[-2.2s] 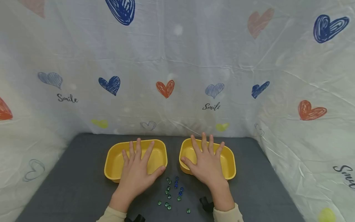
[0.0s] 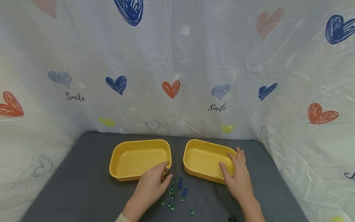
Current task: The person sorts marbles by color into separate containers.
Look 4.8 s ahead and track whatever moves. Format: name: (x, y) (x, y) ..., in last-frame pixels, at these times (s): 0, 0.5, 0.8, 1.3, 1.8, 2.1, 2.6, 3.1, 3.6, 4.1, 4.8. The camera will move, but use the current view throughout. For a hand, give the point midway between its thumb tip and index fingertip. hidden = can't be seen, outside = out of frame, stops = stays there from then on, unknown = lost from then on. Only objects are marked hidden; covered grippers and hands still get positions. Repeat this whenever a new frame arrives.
blue glass marble: (181, 179) (181, 179) (181, 179) (181, 179) (181, 179) (181, 179) (181, 179) (183, 182) (190, 173) (195, 168) (202, 168)
left hand: (170, 170) (174, 179) (178, 185) (180, 189) (181, 190) (182, 190) (182, 190) (184, 184) (190, 175) (194, 168) (200, 166)
right hand: (221, 158) (235, 166) (236, 168) (233, 169) stops

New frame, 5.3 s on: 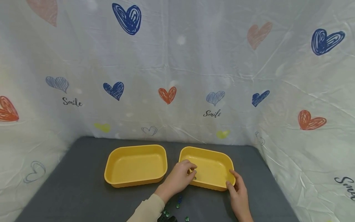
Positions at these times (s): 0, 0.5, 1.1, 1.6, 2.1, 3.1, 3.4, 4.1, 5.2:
left hand: (196, 171) (195, 171) (193, 171) (184, 178) (178, 187) (177, 191) (177, 191) (177, 192) (180, 185)

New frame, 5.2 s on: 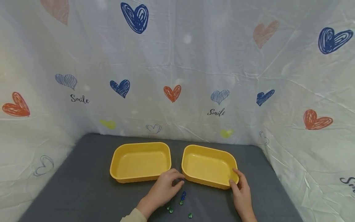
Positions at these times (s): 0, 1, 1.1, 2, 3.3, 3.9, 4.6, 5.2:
blue glass marble: (183, 180) (194, 170) (195, 168) hidden hidden hidden hidden hidden
left hand: (184, 182) (194, 171) (196, 171) (196, 165) (190, 172) (184, 180) (182, 183) (181, 185)

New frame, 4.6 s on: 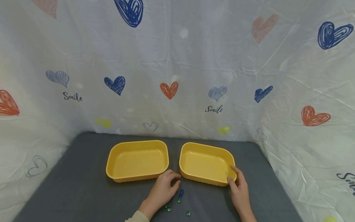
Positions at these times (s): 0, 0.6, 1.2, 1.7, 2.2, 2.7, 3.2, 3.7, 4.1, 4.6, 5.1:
blue glass marble: hidden hidden (179, 180) (180, 179) (181, 178) (186, 176) (190, 168) (192, 162) (195, 160) (195, 161) (196, 171)
left hand: (180, 181) (179, 183) (180, 183) (181, 181) (182, 179) (187, 177) (191, 169) (192, 164) (195, 162) stops

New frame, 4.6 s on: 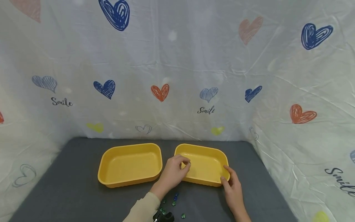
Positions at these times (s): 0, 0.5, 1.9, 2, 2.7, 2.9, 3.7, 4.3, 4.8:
blue glass marble: (189, 162) (189, 173) hidden hidden hidden hidden hidden hidden hidden
left hand: (189, 164) (189, 164) (188, 165) (188, 165) (181, 172) (179, 176) (181, 191) (180, 195) (180, 196)

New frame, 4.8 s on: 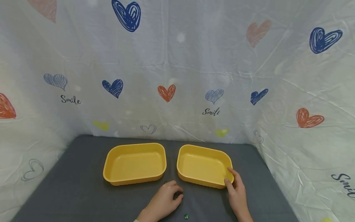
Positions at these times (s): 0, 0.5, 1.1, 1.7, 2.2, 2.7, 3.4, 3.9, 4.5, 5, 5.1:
blue glass marble: (182, 193) (182, 192) (182, 191) (183, 182) (188, 176) (191, 168) (194, 165) hidden hidden hidden hidden
left hand: (184, 197) (183, 196) (183, 193) (184, 184) (189, 177) (192, 170) (195, 166) stops

